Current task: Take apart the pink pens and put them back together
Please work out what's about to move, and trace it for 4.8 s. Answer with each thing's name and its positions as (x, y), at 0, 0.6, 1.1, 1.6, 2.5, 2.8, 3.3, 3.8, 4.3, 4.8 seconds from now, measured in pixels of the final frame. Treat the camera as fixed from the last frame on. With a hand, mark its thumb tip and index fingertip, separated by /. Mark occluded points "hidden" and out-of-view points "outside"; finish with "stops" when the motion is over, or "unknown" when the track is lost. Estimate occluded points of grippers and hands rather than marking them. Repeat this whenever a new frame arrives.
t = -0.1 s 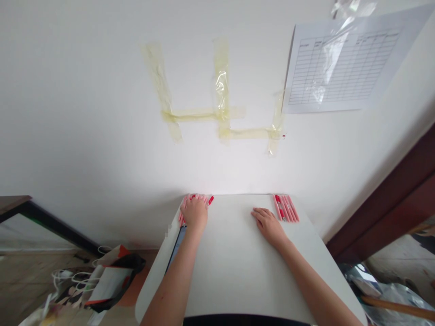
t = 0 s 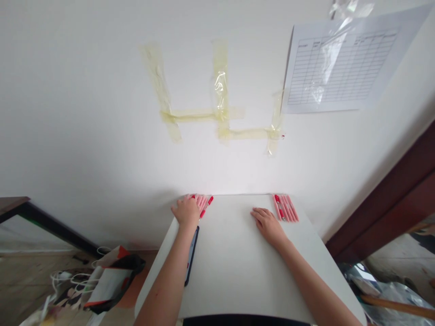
pink pen barrel: hidden hidden (227, 202) (248, 220) (252, 219) (253, 217) stops
left hand: (196, 202)/(196, 202) (192, 203)/(192, 203) (221, 204)/(222, 206) (243, 221)/(244, 220) (240, 221)/(241, 219) (238, 219)/(239, 218) (234, 218)/(238, 219) stops
right hand: (258, 219)/(250, 213) (258, 219)/(250, 213) (259, 219)/(251, 213) (256, 220)/(251, 214) (260, 217)/(256, 215) (261, 217)/(258, 215) (261, 216)/(259, 217) (262, 215)/(259, 216) (263, 214)/(260, 215) (262, 214)/(260, 212)

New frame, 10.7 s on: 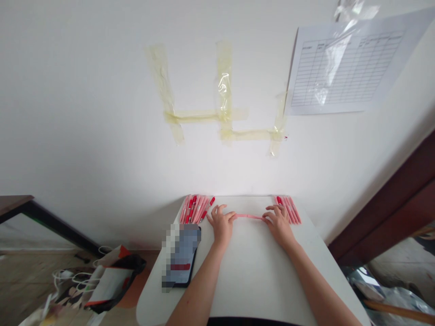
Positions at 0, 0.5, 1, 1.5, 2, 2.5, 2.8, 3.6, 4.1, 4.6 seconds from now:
pink pen barrel: (258, 217) (263, 211) (266, 210) (264, 214) (259, 217) (262, 215) (263, 215) (258, 215) (258, 217) (260, 213)
white pen refill: hidden (249, 211) (249, 210) (250, 214) (248, 220) (246, 220) (239, 212) (242, 212) stops
left hand: (233, 217)/(236, 216) (232, 215)/(233, 214) (230, 215)/(232, 214) (234, 219)/(235, 217) (244, 222)/(245, 218) (239, 222)/(241, 222) (235, 219)/(236, 219) (240, 221)/(242, 215) (244, 222)/(245, 221) (245, 221)/(244, 221)
right hand: (265, 217)/(264, 217) (273, 211)/(271, 210) (276, 211)/(273, 210) (273, 212)/(272, 212) (267, 214)/(265, 214) (271, 213)/(269, 212) (271, 213)/(270, 212) (269, 214)/(265, 212) (272, 214)/(263, 212) (272, 214)/(264, 209)

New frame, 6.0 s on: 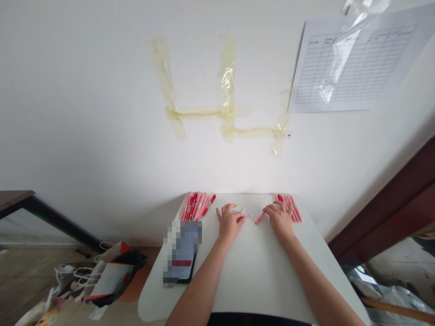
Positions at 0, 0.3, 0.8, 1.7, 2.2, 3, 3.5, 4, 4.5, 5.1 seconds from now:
right hand: (272, 212)/(264, 211) (270, 212)/(264, 211) (262, 217)/(260, 213) (264, 215)/(261, 210) (263, 216)/(258, 217) (261, 217)/(263, 216) (264, 215)/(265, 217) (267, 216)/(269, 217) (267, 216)/(268, 217) (258, 219)/(255, 216)

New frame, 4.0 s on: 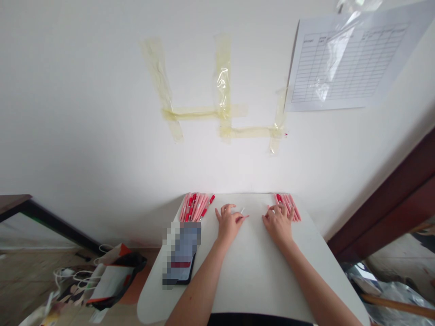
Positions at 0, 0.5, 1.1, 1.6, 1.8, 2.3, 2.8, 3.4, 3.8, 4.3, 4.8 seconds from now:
small pink pen tip: (246, 216) (246, 216) (247, 217) (252, 221) (255, 220) (254, 219) (253, 220) (256, 217) (259, 214) (260, 212) (262, 216)
right hand: (267, 215)/(268, 216) (266, 215)/(267, 216) (257, 219)/(254, 216) (257, 218)/(257, 218) (260, 216)/(260, 217) (259, 216)/(261, 217) (257, 218)/(257, 217) (258, 218)/(256, 218) (261, 217)/(259, 216) (262, 216)/(259, 212) (267, 213)/(265, 208)

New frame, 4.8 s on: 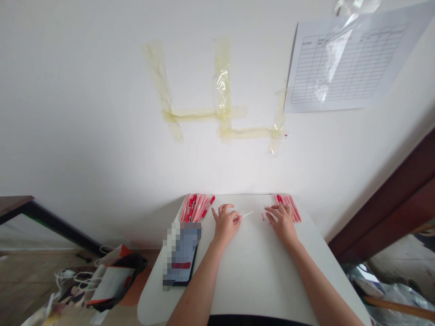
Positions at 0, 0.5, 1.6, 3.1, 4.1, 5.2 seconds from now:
white pen refill: (247, 215) (253, 219) (251, 225) (245, 226) (246, 231) (256, 219)
right hand: (268, 214)/(265, 209) (261, 218)/(258, 216) (265, 216)/(261, 215) (254, 222)/(253, 218) (251, 226)/(247, 224) (260, 217)/(254, 214)

